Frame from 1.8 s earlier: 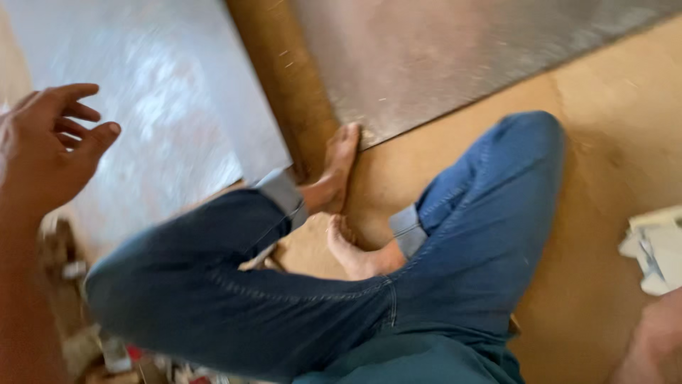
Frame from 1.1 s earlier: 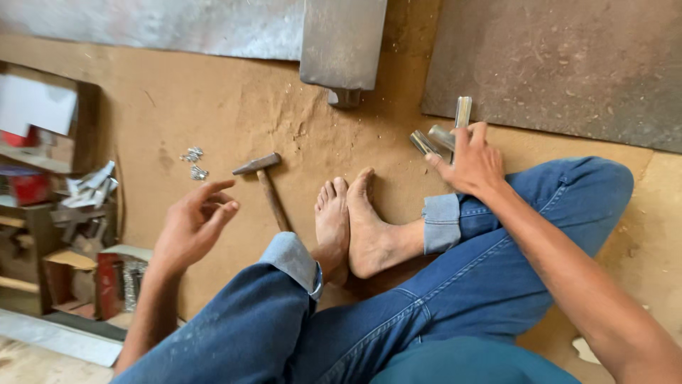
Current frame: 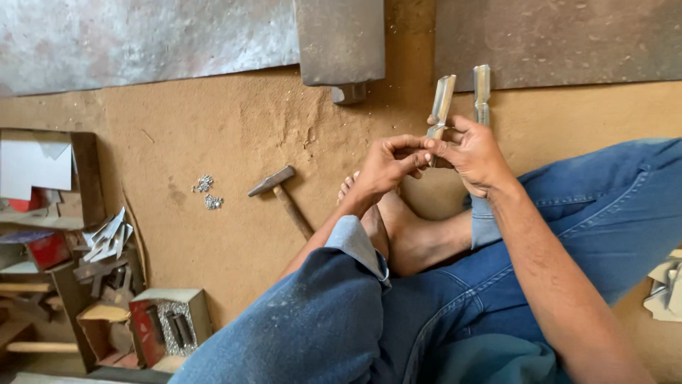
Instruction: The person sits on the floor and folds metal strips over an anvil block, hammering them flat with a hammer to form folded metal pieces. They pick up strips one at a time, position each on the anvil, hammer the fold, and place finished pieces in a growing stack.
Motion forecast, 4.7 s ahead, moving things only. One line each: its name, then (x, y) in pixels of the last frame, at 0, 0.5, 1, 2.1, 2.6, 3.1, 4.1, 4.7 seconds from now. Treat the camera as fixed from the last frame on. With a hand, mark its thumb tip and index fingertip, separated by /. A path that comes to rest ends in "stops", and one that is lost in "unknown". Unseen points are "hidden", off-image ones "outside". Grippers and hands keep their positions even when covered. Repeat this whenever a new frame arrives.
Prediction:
bunch of notched metal strips: (439, 119) (436, 122) (436, 124) (440, 98) (431, 109) (428, 66) stops
left hand: (427, 155)/(432, 147) (425, 154)/(424, 154) (424, 156)/(425, 157) (399, 132)/(396, 118) (425, 147)/(427, 144) (413, 149)/(411, 134) (428, 165)/(430, 164) (422, 159)/(423, 158)
right hand: (432, 141)/(430, 123) (437, 144)/(435, 126) (434, 144)/(435, 127) (434, 121)/(440, 100) (427, 130)/(427, 118) (452, 136)/(461, 118) (436, 152)/(436, 135) (435, 146)/(435, 126)

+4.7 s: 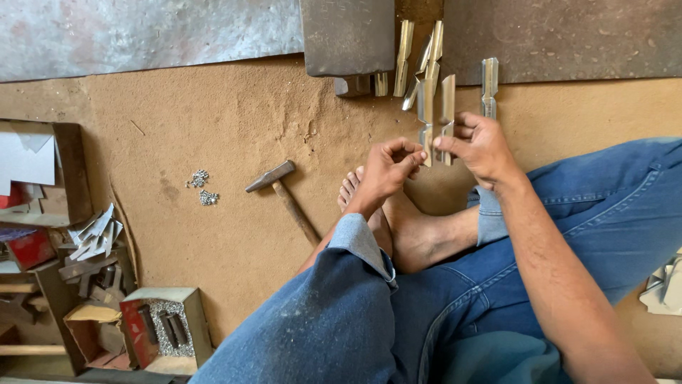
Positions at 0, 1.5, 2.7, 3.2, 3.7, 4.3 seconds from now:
bunch of notched metal strips: (440, 119) (431, 127) stops
left hand: (424, 154)/(426, 153) (430, 154)/(432, 149) (427, 164)/(430, 159) (423, 167)/(427, 164) (428, 170)/(431, 163) (424, 166)/(419, 163)
right hand: (439, 141)/(438, 120) (433, 148)/(429, 131) (435, 152)/(427, 135) (444, 151)/(436, 136) (437, 160)/(428, 144) (432, 159)/(427, 143)

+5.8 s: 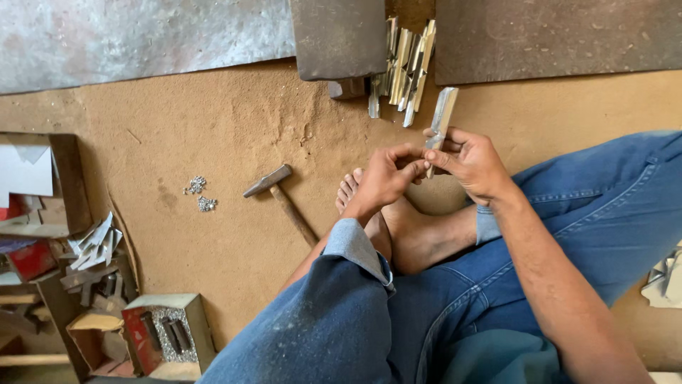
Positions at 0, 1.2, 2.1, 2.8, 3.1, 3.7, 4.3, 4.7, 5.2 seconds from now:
wooden-handled hammer: (285, 203) (285, 203) (285, 203) (285, 203) (285, 203) (285, 203) (296, 211) (289, 183) (316, 127)
notched folded metal strip: (439, 130) (444, 120) (482, 91) (392, 43) (370, 45) (377, 50) (370, 64) (369, 66) (376, 67)
left hand: (428, 165)/(433, 158) (425, 156)/(426, 152) (374, 129)/(376, 127) (229, 206)/(215, 204) (210, 193)/(209, 195) (296, 125)/(294, 122) (315, 220)/(294, 228) (302, 225)/(295, 225) (316, 189)/(300, 188)
right hand: (432, 152)/(426, 131) (442, 144)/(438, 128) (472, 114)/(475, 97) (408, 71)/(400, 51) (384, 61)/(376, 36) (387, 63)/(377, 57) (387, 76)/(366, 65) (388, 77)/(367, 66) (383, 76)/(366, 71)

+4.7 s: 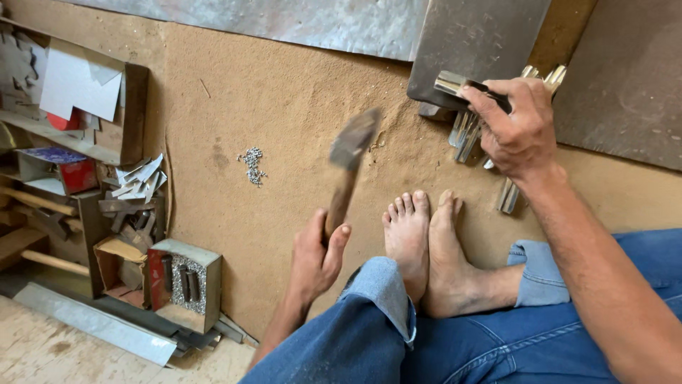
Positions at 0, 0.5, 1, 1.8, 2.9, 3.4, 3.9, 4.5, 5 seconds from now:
wooden-handled hammer: (344, 183) (394, 140) (389, 166) (346, 175) (341, 162) (394, 151) (401, 156) (405, 144) (403, 117)
notched folded metal strip: (469, 91) (476, 94) (462, 87) (488, 85) (463, 88) (465, 91) (475, 92) (463, 88) (457, 85)
left hand: (343, 228)/(335, 225) (370, 200)/(354, 192) (363, 221)/(335, 190) (246, 161)/(242, 153) (355, 177)/(329, 165) (376, 192)/(361, 184) (386, 209)/(370, 189) (392, 181)/(375, 173) (381, 160)/(367, 153)
right hand: (484, 108)/(468, 91) (480, 105)/(464, 94) (470, 115)/(460, 96) (470, 100)/(465, 81) (457, 103)/(465, 74) (462, 106)/(464, 79) (467, 101)/(472, 82) (459, 105)/(463, 81) (459, 105)/(461, 82)

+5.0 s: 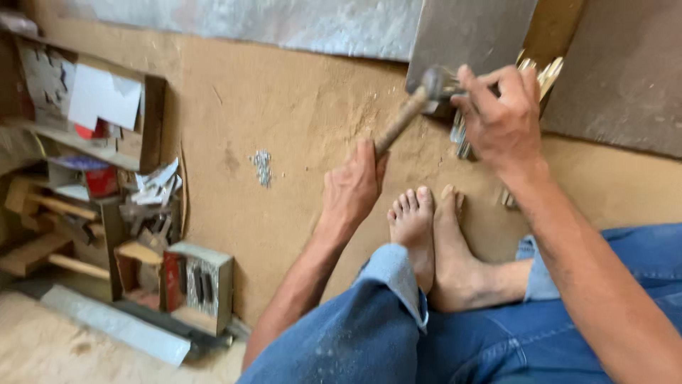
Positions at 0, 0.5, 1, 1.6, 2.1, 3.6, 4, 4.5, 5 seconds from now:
wooden-handled hammer: (405, 117) (347, 181) (347, 181) (335, 182) (401, 145) (343, 179) (343, 179) (343, 179) (397, 151)
notched folded metal strip: (456, 84) (472, 42) outside hidden hidden hidden hidden hidden hidden
notched folded metal strip: (509, 197) (509, 197) (532, 156) (474, 80) (482, 87) (464, 105) (474, 82) (464, 84) (459, 86)
left hand: (385, 160)/(371, 154) (313, 178)/(305, 172) (374, 132)/(370, 128) (343, 204)/(328, 204) (380, 192)/(365, 184) (289, 174)/(285, 170) (347, 147)/(346, 140) (373, 165)/(346, 152) (383, 193)/(369, 187)

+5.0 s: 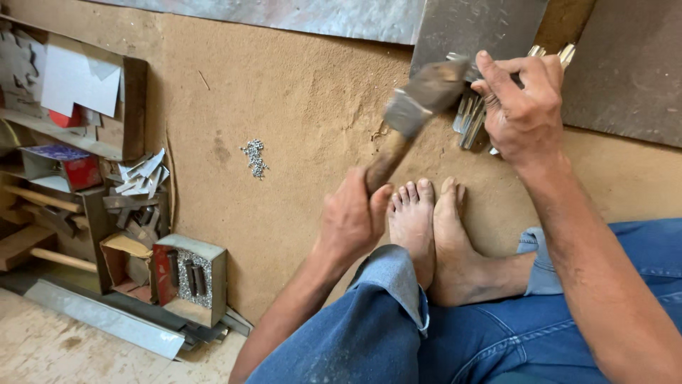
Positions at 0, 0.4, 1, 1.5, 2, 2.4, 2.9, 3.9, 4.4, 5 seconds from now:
wooden-handled hammer: (400, 141) (425, 153) (377, 104) (345, 182) (345, 182) (345, 182) (345, 182) (406, 106) (408, 115) (345, 174)
notched folded metal strip: (469, 70) (460, 68) (473, 53) hidden hidden hidden hidden hidden hidden hidden
notched folded metal strip: hidden hidden hidden hidden (620, 80) (483, 54) (500, 57) (478, 72) (488, 61) (502, 46)
left hand: (382, 184)/(368, 177) (403, 170)/(380, 155) (374, 152)/(363, 148) (258, 152)/(243, 153) (258, 153)/(249, 155) (259, 153)/(257, 153) (444, 70)/(435, 53) (401, 151)/(382, 144) (399, 162)/(383, 144) (290, 153)/(278, 151)
right hand: (479, 85)/(480, 61) (483, 87)/(476, 64) (484, 58)/(483, 31) (551, 72)/(551, 69) (605, 128)/(598, 123) (521, 75)/(528, 61) (504, 76)/(497, 65) (482, 85)/(471, 74) (492, 92)/(490, 80) (482, 59)/(509, 47)

